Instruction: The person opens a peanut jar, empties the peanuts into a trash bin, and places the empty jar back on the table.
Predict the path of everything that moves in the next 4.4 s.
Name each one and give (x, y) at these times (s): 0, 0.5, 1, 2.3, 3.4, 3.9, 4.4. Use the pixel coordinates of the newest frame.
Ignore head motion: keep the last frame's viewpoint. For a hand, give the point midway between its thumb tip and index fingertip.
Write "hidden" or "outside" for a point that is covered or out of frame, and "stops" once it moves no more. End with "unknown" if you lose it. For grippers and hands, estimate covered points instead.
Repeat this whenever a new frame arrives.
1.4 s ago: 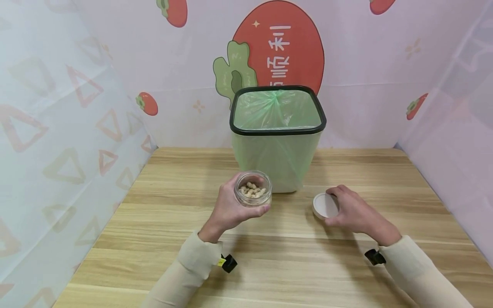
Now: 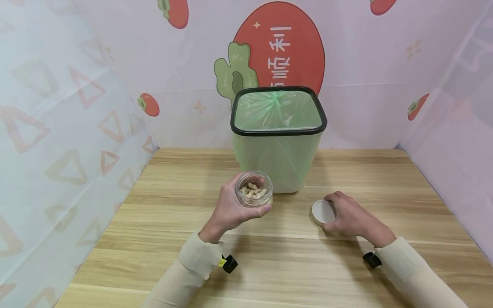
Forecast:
clear plastic jar: (253, 190) (254, 190) (254, 190) (247, 186) (232, 173) (223, 165) (216, 157)
bunch of peanuts: (253, 191) (253, 191) (253, 192) (246, 186) (230, 173) (221, 165) (214, 159)
left hand: (262, 194) (263, 195) (262, 195) (255, 191) (240, 177) (232, 169) (225, 159)
right hand: (321, 214) (321, 215) (321, 216) (320, 182) (329, 133) (330, 118) (328, 109)

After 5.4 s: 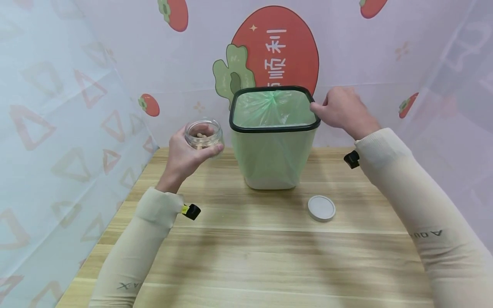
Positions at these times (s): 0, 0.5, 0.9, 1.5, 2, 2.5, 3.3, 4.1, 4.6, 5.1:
clear plastic jar: (203, 137) (206, 129) (205, 122) (206, 112) (208, 105) (210, 95) (222, 89) (236, 85) (239, 85) (241, 85)
bunch of peanuts: (202, 141) (204, 133) (202, 126) (203, 118) (205, 111) (207, 103) (219, 96) hidden hidden hidden
left hand: (211, 138) (213, 130) (212, 123) (213, 113) (214, 105) (217, 96) (224, 91) (233, 85) stops

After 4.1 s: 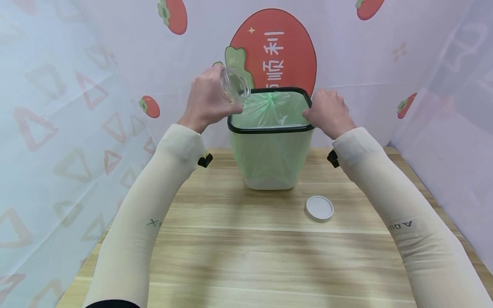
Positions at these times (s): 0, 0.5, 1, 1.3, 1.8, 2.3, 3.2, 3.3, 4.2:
clear plastic jar: (233, 86) (236, 87) (238, 87) (240, 87) (241, 89) (243, 89) (249, 94) stops
left hand: (231, 87) (232, 88) (234, 87) (234, 87) (234, 86) (238, 83) (243, 80) stops

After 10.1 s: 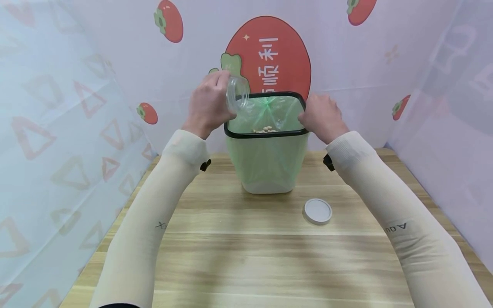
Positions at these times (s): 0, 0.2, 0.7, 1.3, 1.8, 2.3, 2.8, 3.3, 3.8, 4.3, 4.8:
clear plastic jar: (236, 94) (234, 94) (228, 94) (226, 95) (225, 94) (224, 96) (224, 99) (218, 104) (216, 112) (217, 122) (219, 132)
left hand: (228, 92) (227, 92) (227, 94) (229, 98) (230, 97) (230, 101) (231, 103) (226, 108) (224, 116) (226, 125) (227, 134)

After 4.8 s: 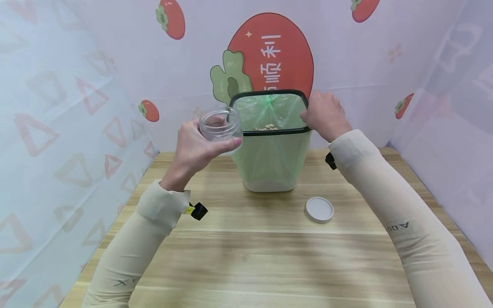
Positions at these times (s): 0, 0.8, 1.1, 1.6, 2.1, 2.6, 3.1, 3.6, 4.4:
clear plastic jar: (221, 129) (224, 141) (227, 145) (229, 151) (229, 156) (234, 164) (236, 169) (238, 175) (245, 185)
left hand: (229, 132) (231, 144) (235, 149) (236, 155) (236, 161) (241, 169) (242, 174) (245, 179) (249, 189)

